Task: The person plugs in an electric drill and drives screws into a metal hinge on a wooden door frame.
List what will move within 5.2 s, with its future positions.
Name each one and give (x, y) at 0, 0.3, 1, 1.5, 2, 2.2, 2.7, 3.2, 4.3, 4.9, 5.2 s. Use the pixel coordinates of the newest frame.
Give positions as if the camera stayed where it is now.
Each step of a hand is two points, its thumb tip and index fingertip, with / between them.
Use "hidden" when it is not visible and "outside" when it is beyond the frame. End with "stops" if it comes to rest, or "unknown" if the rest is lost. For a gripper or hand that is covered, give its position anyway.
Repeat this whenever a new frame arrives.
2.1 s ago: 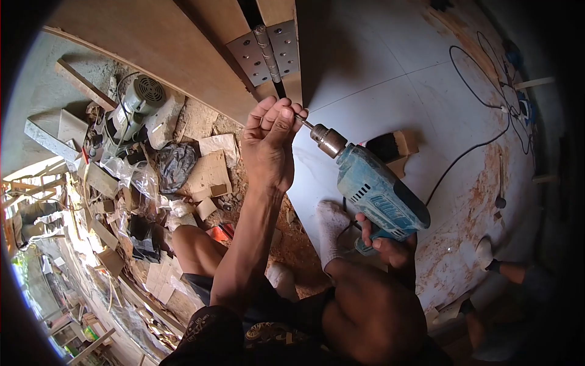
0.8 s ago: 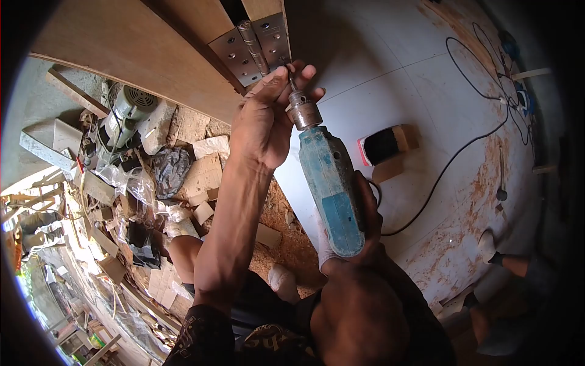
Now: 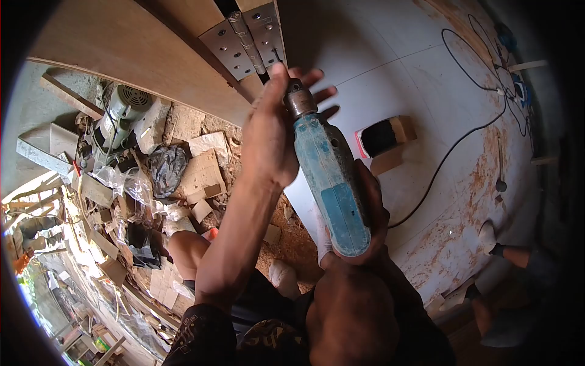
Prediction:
teal electric drill: (329, 178) (332, 178) (328, 170) (328, 166) (326, 162) (329, 161) (327, 202) (343, 215) (349, 227) (343, 223) (330, 197)
small black screw: hidden hidden hidden hidden hidden hidden hidden hidden (343, 132) (334, 119) (294, 78)
left hand: (284, 67)/(304, 72) (326, 100)/(327, 100) (320, 98)/(321, 96) (319, 98)/(329, 102) (316, 105)/(324, 109) (319, 103)/(321, 105) (320, 161)/(323, 161) (344, 175)/(347, 179) (359, 196)/(366, 199) (355, 194)/(359, 194) (336, 151)/(341, 156)
right hand: (330, 214)/(360, 167) (332, 209)/(361, 170) (330, 205)/(359, 155) (308, 234)/(362, 154) (305, 238)/(356, 145) (315, 214)/(360, 146) (381, 142)/(385, 133) (382, 138)/(383, 138) (345, 127)/(342, 134) (351, 136)/(324, 76) (365, 241)/(361, 140)

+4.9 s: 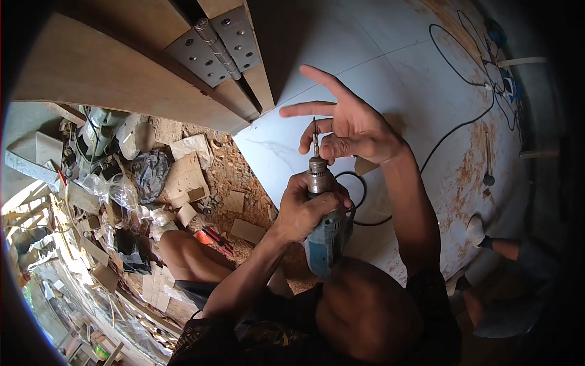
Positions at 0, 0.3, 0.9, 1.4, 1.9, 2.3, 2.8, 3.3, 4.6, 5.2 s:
teal electric drill: (325, 231) (310, 208) (312, 194) (307, 189) (309, 187) (310, 187) (311, 188) (313, 188) (312, 190) (314, 185)
small black screw: (314, 124) (272, 84) (250, 54) (241, 52) stops
left hand: (337, 202)/(341, 200) (315, 161)/(321, 166) (305, 136)/(317, 142) (298, 127)/(307, 132) (300, 125)/(314, 133) (300, 126)/(317, 134) (299, 122)/(315, 132) (301, 125)/(317, 134) (305, 124)/(315, 129) (302, 118)/(310, 124)
right hand: (330, 147)/(302, 80) (347, 251)/(342, 146) (300, 221)/(347, 184) (304, 224)/(343, 174) (304, 220)/(345, 174) (302, 226)/(346, 174) (305, 230)/(343, 176) (313, 227)/(348, 174) (302, 218)/(348, 171) (305, 218)/(346, 164)

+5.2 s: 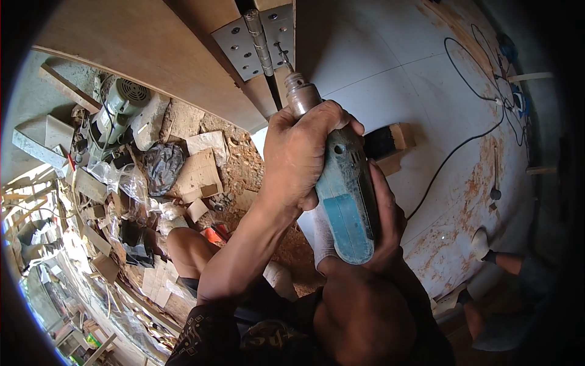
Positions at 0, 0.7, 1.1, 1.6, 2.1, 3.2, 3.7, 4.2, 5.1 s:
teal electric drill: (343, 181) (344, 177) (342, 174) (344, 171) (342, 174) (341, 227) (347, 231) (349, 221) (353, 196)
small black screw: hidden hidden hidden hidden hidden hidden (332, 137) (330, 133) (292, 48)
left hand: (337, 115)/(342, 123) (336, 107)/(342, 112) (336, 105)/(341, 110) (334, 100)/(341, 106) (330, 106)/(329, 105) (342, 187)/(346, 190) (356, 197)/(358, 197) unknown
right hand: (329, 215)/(373, 164) (331, 214)/(378, 155) (337, 206)/(377, 152) (334, 208)/(381, 149) (336, 225)/(386, 149) (385, 138)/(384, 138) (337, 120)/(332, 123) (334, 128)/(326, 116) (324, 263)/(387, 192)

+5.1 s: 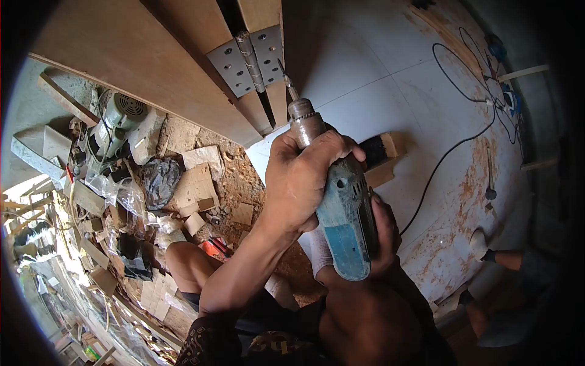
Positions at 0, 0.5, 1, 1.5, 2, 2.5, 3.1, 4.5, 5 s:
teal electric drill: (342, 203) (338, 198) (338, 197) (340, 196) (343, 196) (342, 188) (341, 183) (336, 175) (306, 240)
small black screw: (281, 66) (274, 55) (274, 54) (273, 54) (271, 52) (269, 49) (269, 49) (269, 46) hidden
left hand: (343, 139)/(352, 154) (332, 128)/(342, 137) (334, 124)/(344, 136) (334, 122)/(344, 130) (337, 124)/(348, 132) (333, 115)/(342, 121) (330, 108)/(332, 110) (319, 102)/(324, 102) (301, 202)/(301, 200)
right hand: (318, 269)/(376, 199) (315, 273)/(372, 192) (314, 265)/(371, 189) (321, 272)/(373, 187) (338, 237)/(379, 185) (310, 269)/(378, 173) (315, 268)/(379, 170) (354, 205)/(364, 158) (377, 168)/(379, 153)

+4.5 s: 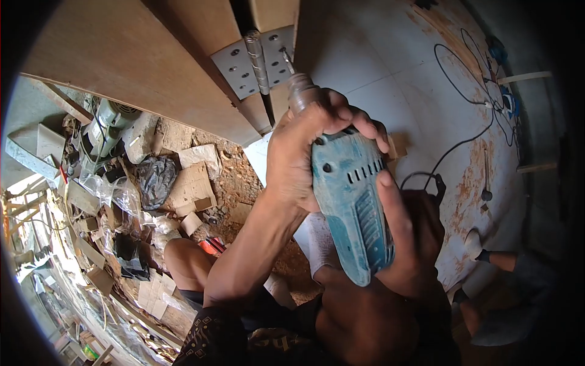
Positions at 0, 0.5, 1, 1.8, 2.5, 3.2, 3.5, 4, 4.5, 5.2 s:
teal electric drill: (349, 192) (310, 247) (298, 258) (306, 254) (298, 253) (332, 236) (366, 293) (311, 245) (314, 233) (312, 224)
small black screw: hidden hidden hidden (293, 173) (277, 155) (243, 97) (218, 124) (247, 93) (244, 84) (237, 76)
left hand: (335, 114)/(340, 114) (305, 209)/(305, 207) (298, 228)/(299, 227) (316, 229)/(316, 226) (308, 226)/(311, 216) (321, 166)/(330, 162) (324, 190)/(361, 199) (261, 148)/(314, 178) (265, 154)/(305, 164) (256, 138)/(313, 165)
right hand: (363, 219)/(379, 177) (378, 171)/(380, 156) (370, 152)/(370, 150) (302, 159)/(296, 166) (294, 166)/(285, 157) (331, 268)/(376, 219) (361, 330)/(411, 265) (299, 284)/(349, 236) (301, 271)/(341, 224) (304, 263)/(337, 213)

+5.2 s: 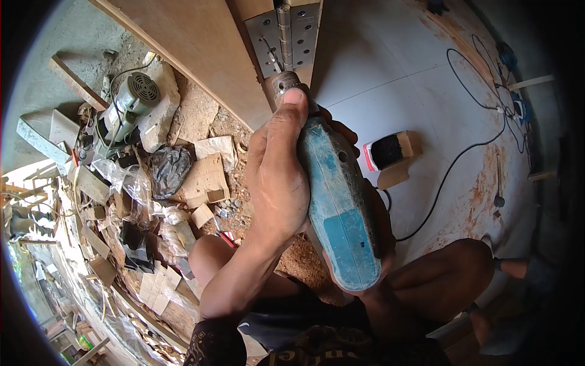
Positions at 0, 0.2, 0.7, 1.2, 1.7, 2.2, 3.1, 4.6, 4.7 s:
teal electric drill: (335, 194) (334, 193) (335, 193) (336, 193) (337, 190) (351, 184) (353, 185) (350, 194) (347, 194)
right hand: (323, 244)/(357, 194) (321, 255)/(371, 198) (319, 253)/(369, 194) (319, 246)/(366, 186) (320, 252)/(364, 198) (330, 250)/(363, 206) (337, 245)/(355, 213) (352, 251)/(357, 238) (343, 256)/(347, 248)

